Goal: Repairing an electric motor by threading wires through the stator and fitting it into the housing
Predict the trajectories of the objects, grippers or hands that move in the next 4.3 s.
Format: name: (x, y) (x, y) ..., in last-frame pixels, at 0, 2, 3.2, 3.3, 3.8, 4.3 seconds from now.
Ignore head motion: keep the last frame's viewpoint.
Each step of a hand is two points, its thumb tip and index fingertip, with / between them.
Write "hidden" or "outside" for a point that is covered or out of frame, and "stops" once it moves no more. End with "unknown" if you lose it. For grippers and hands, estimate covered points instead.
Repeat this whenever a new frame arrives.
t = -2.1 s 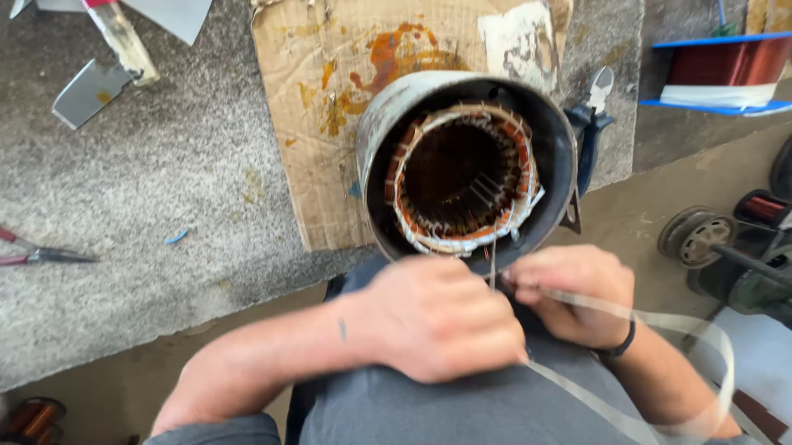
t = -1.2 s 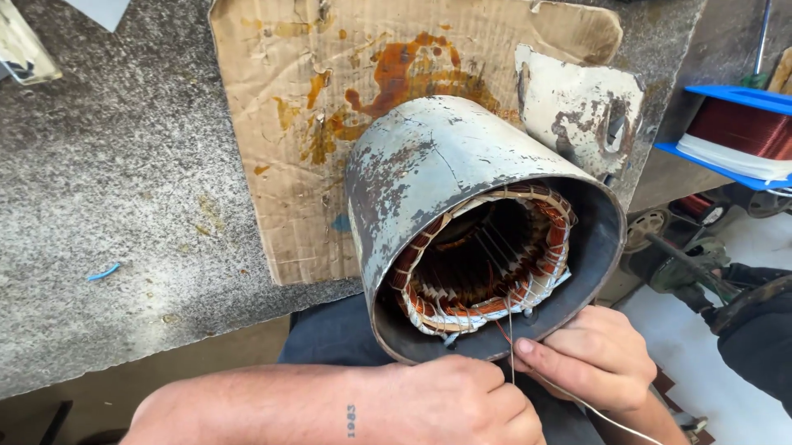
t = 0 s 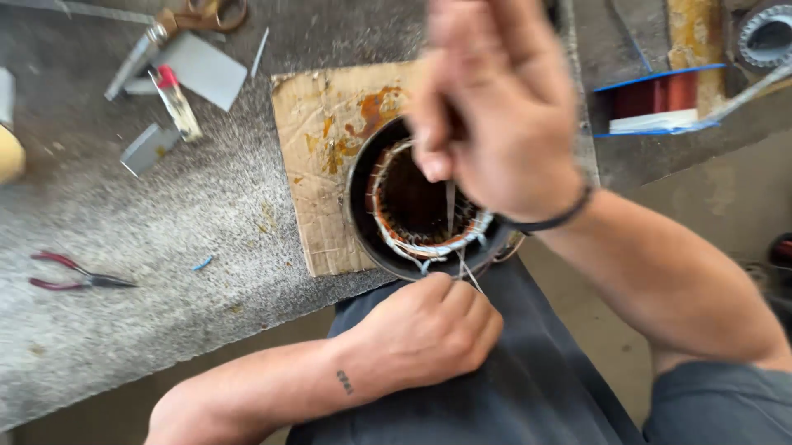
grey motor housing with wound stator: (421, 198) (441, 200) (436, 192) (437, 191) (439, 197) (446, 193)
white lacing cord: (455, 235) (613, 266) (489, 302) (491, 306) (493, 321) (506, 319)
copper wire needle: hidden hidden (501, 321) (498, 318) (507, 342) (528, 375)
left hand: (490, 307)/(466, 330) (545, 322)/(490, 327) (476, 259)/(454, 230) (476, 258)/(453, 232) (481, 262)/(455, 238) (486, 250)/(464, 241)
right hand: (458, 37)/(448, 34) (574, 96)/(527, 93) outside/(600, 440) outside outside outside

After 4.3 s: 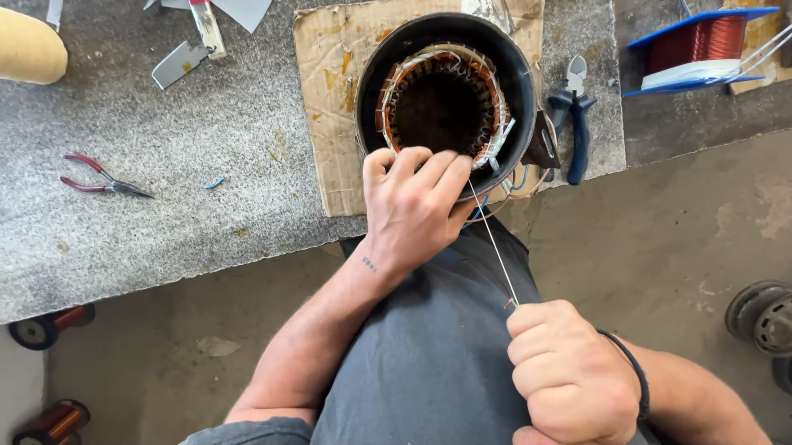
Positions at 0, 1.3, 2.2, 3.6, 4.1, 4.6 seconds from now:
grey motor housing with wound stator: (445, 104) (490, 86) (492, 45) (472, 7) (428, 1) (426, 6)
white lacing cord: (494, 245) (545, 263) (613, 212) (589, 145) (570, 131) (590, 134)
copper wire needle: (510, 304) hidden (515, 331) (493, 211) (573, 220) (565, 227)
left hand: (486, 182)/(463, 171) (517, 206)/(474, 203) (496, 139)/(454, 145) (496, 131)/(470, 144) (489, 116)/(457, 137) (488, 130)/(455, 143)
right hand: (515, 437)/(581, 402) (636, 405)/(602, 392) (569, 341)/(565, 341) (506, 216)/(508, 220) (550, 213)/(545, 226) (525, 227)/(535, 239)

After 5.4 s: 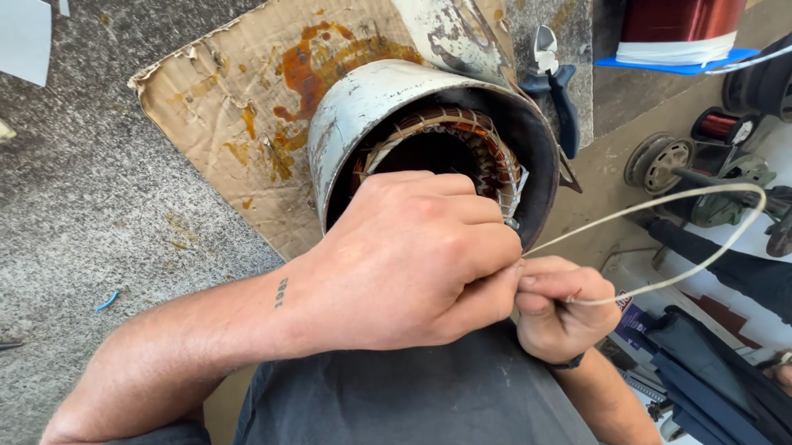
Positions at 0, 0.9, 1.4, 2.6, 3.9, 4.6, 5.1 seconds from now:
grey motor housing with wound stator: (433, 146) (425, 129) (441, 117) (456, 198) (511, 260) (458, 204) (464, 208)
white lacing cord: (693, 193) (682, 217) (641, 248) (573, 343) (489, 247) (485, 212) (548, 244)
copper wire needle: (569, 300) hidden hidden hidden (439, 55) hidden hidden
left hand: (519, 264)/(460, 275) (525, 251)/(470, 266) (532, 241)/(485, 252) (489, 324)/(445, 307) (519, 331)/(491, 325) (445, 262)/(457, 278) (463, 257)/(456, 262)
right hand: (527, 298)/(532, 288) (510, 321)/(530, 310) (503, 314)/(508, 309) (435, 178)/(449, 197) (446, 96)/(473, 116) unknown

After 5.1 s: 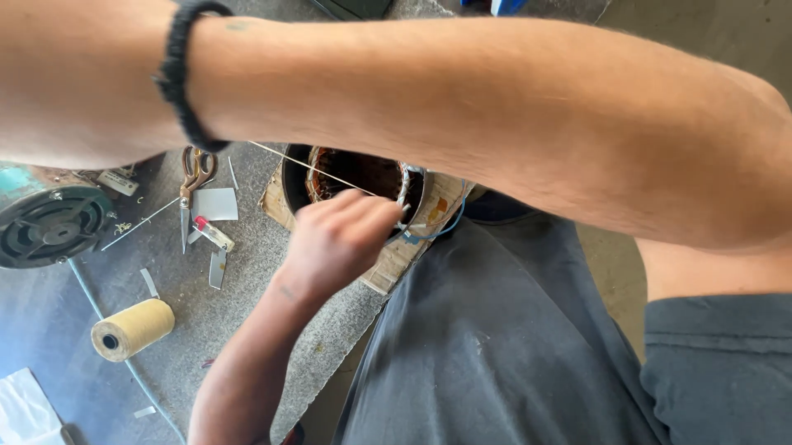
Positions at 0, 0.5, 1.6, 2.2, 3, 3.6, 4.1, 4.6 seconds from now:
grey motor housing with wound stator: (356, 176) (350, 169) (332, 172) (335, 174) (328, 165) (319, 161) (313, 158) (310, 152)
white lacing cord: (388, 166) (443, 164) (405, 253) (448, 232) (450, 186) (413, 159) (418, 169) (415, 191)
copper wire needle: hidden hidden hidden (515, 203) (443, 268) (400, 256) hidden hidden
left hand: (392, 210)/(390, 215) (400, 223)/(383, 248) (393, 226)/(388, 240) (378, 215)/(363, 235) (374, 205)/(356, 224) (366, 198)/(347, 221) (364, 202)/(343, 224) (356, 204)/(336, 227)

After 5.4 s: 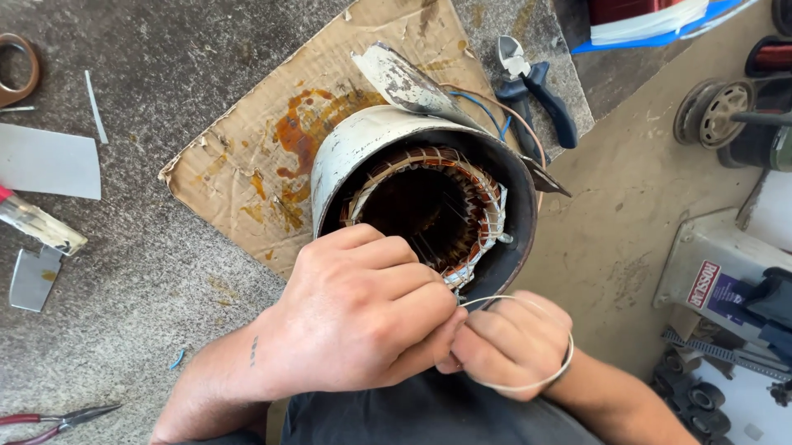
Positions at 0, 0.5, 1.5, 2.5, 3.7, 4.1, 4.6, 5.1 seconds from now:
grey motor housing with wound stator: (424, 204) (432, 206) (463, 239) (462, 271) (430, 226) (441, 241) (445, 242) (432, 233)
white lacing cord: (544, 311) (536, 302) (502, 287) hidden (641, 374) (635, 400) (553, 391) (520, 353)
copper wire needle: hidden hidden (527, 189) hidden hidden hidden hidden (559, 332)
left hand: (472, 306)/(411, 323) (474, 306)/(432, 313) (500, 355)/(456, 344) (478, 296)/(472, 309) (513, 335)/(492, 318) (510, 342)/(455, 347) (521, 360)/(484, 342) (463, 312)/(475, 306)
right hand: (447, 357)/(456, 328) (451, 341)/(458, 317) (563, 144)/(548, 141) unknown

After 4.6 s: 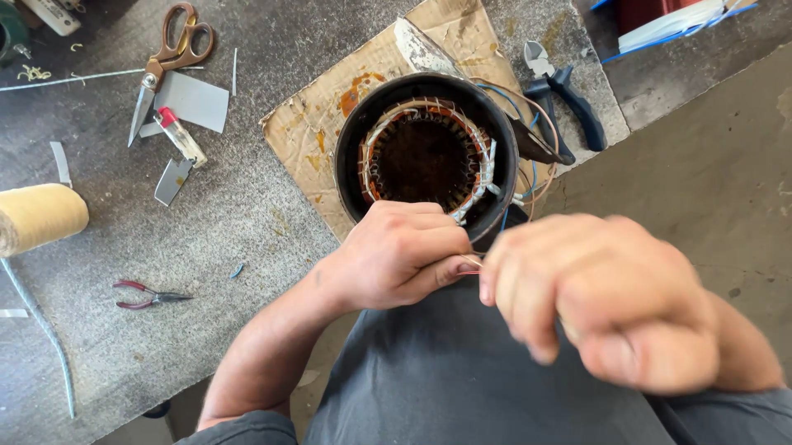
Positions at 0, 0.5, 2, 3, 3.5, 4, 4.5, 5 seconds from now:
grey motor housing with wound stator: (426, 153) (417, 145) (398, 108) (429, 162) (423, 136) (396, 120) (432, 181) (430, 183)
white lacing cord: (476, 261) (480, 269) (455, 214) (421, 223) (460, 222) (472, 192) (511, 150) (497, 173)
copper wire needle: hidden (532, 276) (454, 244) (465, 266) (485, 247) (507, 227) (531, 205) (511, 248)
left hand: (471, 259)/(454, 258) (427, 206)/(445, 214) (401, 153)/(404, 177) (403, 166)/(395, 196) (397, 142)/(400, 174) (391, 160)/(406, 180) (412, 176)/(404, 185) (418, 177)/(403, 186)
right hand: (595, 342)/(596, 342) (555, 361)/(538, 338) (479, 275)/(466, 268) (484, 285)/(478, 287) (463, 265)/(460, 255) (454, 242)/(457, 225) (479, 207)/(505, 220) (474, 235)/(488, 225)

